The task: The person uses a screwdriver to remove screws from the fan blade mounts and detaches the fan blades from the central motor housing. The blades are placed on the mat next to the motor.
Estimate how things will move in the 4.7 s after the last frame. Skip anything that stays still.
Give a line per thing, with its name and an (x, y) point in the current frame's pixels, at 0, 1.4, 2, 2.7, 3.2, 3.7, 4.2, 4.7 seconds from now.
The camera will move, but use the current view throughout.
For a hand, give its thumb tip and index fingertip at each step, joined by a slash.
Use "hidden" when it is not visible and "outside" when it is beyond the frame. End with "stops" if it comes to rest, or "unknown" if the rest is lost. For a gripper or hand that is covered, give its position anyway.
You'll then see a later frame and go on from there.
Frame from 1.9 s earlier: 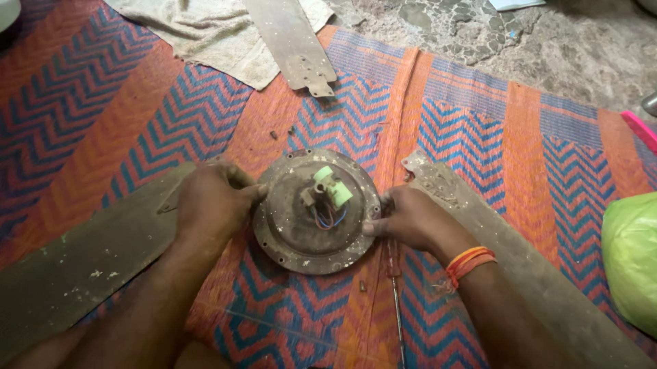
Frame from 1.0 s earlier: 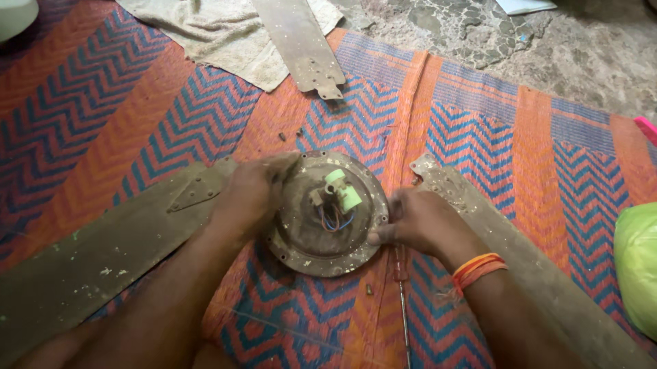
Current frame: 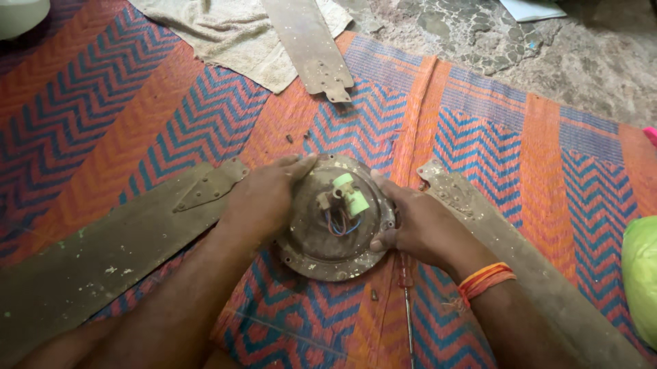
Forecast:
round metal fan motor housing: (333, 218) (339, 207) (344, 193) (321, 192) (336, 211) (347, 228) stops
dusty brown fan blade: (542, 283) (542, 283) (542, 283) (542, 283) (542, 283) (542, 283) (567, 311) (554, 319)
left hand: (289, 185)/(314, 153) (295, 196)/(296, 184) (316, 219)/(318, 186) (306, 225)/(300, 200) (378, 260)/(368, 255) (383, 303)/(382, 298) (378, 317)/(381, 307) (379, 316)/(378, 311)
right hand: (373, 249)/(372, 170) (376, 238)/(382, 217) (381, 232)/(387, 216) (388, 229)/(369, 197) (398, 265)/(380, 226) (409, 268)/(393, 262) (454, 262)/(496, 190) (472, 249)/(501, 191)

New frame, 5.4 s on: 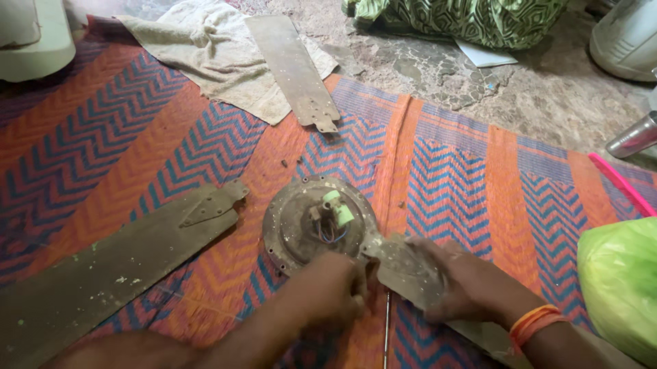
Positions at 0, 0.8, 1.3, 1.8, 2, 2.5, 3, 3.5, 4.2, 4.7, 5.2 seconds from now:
dusty brown fan blade: (488, 333) (452, 304) (441, 288) (436, 281) (437, 282) (440, 289) (440, 291) (453, 275) (477, 268) stops
red-handled screwdriver: (388, 305) (388, 305) (388, 305) (388, 305) (388, 305) (388, 305) (388, 305) (388, 305) (386, 294) (407, 326) (411, 330)
left hand: (358, 309)/(353, 303) (259, 260)/(257, 252) (271, 219)/(253, 239) (289, 248)/(278, 259) (338, 269)/(330, 279) (358, 266)/(350, 267) (357, 263)/(349, 266) (322, 300)/(323, 303) (376, 299)/(372, 299) (395, 310)/(385, 310) (386, 322)/(381, 322)
right hand: (423, 316)/(408, 236) (393, 275)/(394, 216) (371, 253)/(371, 232) (377, 249)/(377, 246) (378, 248)/(379, 249) (377, 248)/(380, 249) (389, 239)/(389, 239) (391, 271)/(378, 234) (421, 267)/(417, 208) (420, 264)/(421, 207) (426, 261)/(420, 212)

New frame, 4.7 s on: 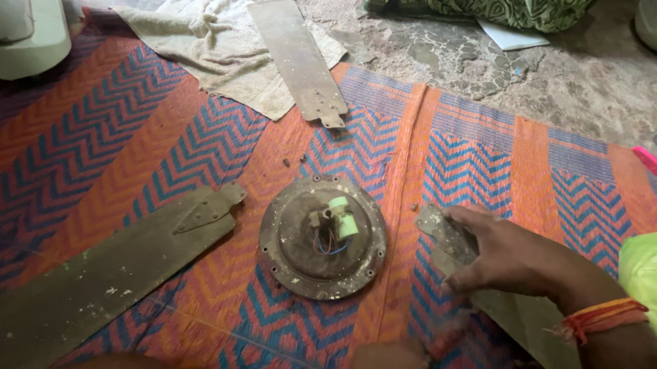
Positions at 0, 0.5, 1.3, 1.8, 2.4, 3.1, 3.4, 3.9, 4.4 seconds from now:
round metal fan motor housing: (323, 238) (323, 238) (323, 238) (323, 237) (322, 220) stops
dusty brown fan blade: (521, 318) (526, 313) (528, 314) (486, 328) (482, 329) (478, 321) (462, 330) (457, 332) (468, 323)
left hand: (415, 335)/(404, 333) (405, 348)/(399, 347) (463, 348)/(446, 340) (317, 325)/(313, 323) (315, 293)/(314, 296) (339, 293)/(331, 301) (340, 265)/(344, 262) (346, 262)/(347, 265) (338, 253)/(336, 264)
right hand: (444, 286)/(445, 218) (452, 283)/(443, 223) (453, 284)/(443, 223) (422, 314)/(409, 244) (415, 308)/(410, 247) (415, 303)/(413, 240) (397, 312)/(391, 239) (392, 312)/(388, 242) (403, 295)/(400, 244)

